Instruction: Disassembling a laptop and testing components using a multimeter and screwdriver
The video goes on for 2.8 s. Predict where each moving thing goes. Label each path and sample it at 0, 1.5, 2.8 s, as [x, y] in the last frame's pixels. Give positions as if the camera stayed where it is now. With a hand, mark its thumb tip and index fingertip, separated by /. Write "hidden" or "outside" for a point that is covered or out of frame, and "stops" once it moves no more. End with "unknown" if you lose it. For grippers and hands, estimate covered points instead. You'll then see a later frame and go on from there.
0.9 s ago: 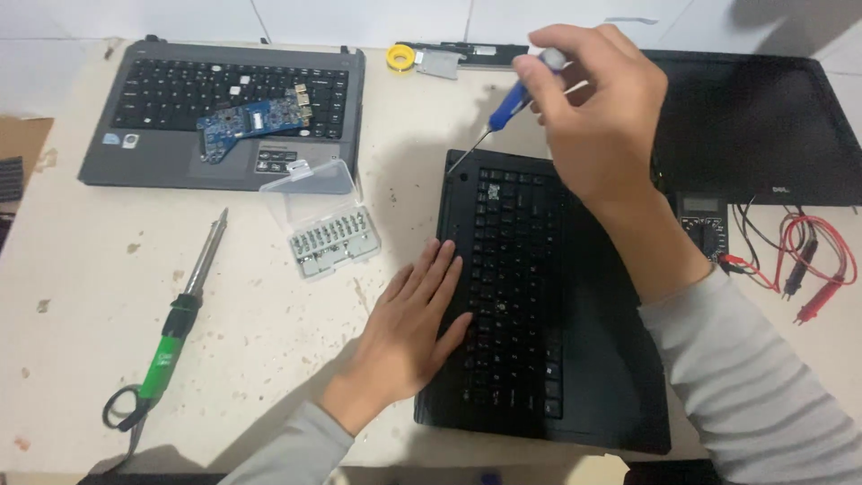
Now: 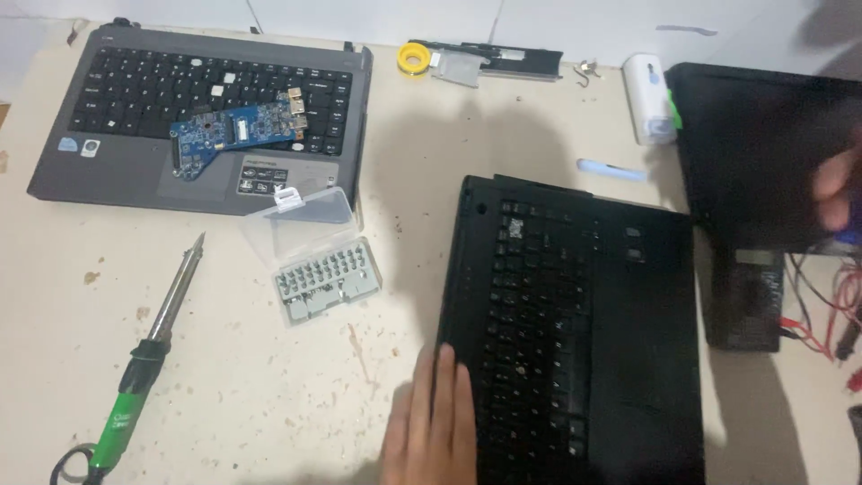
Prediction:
black laptop base with keyboard: [572, 348] [540, 368] [545, 375]
blue-handled screwdriver: [853, 226] [733, 451] outside
left hand: [506, 435]/[468, 364] [408, 382]/[378, 327] [367, 388]/[383, 395]
right hand: [729, 127]/[739, 132] [681, 427]/[748, 481] [715, 436]/[706, 434]

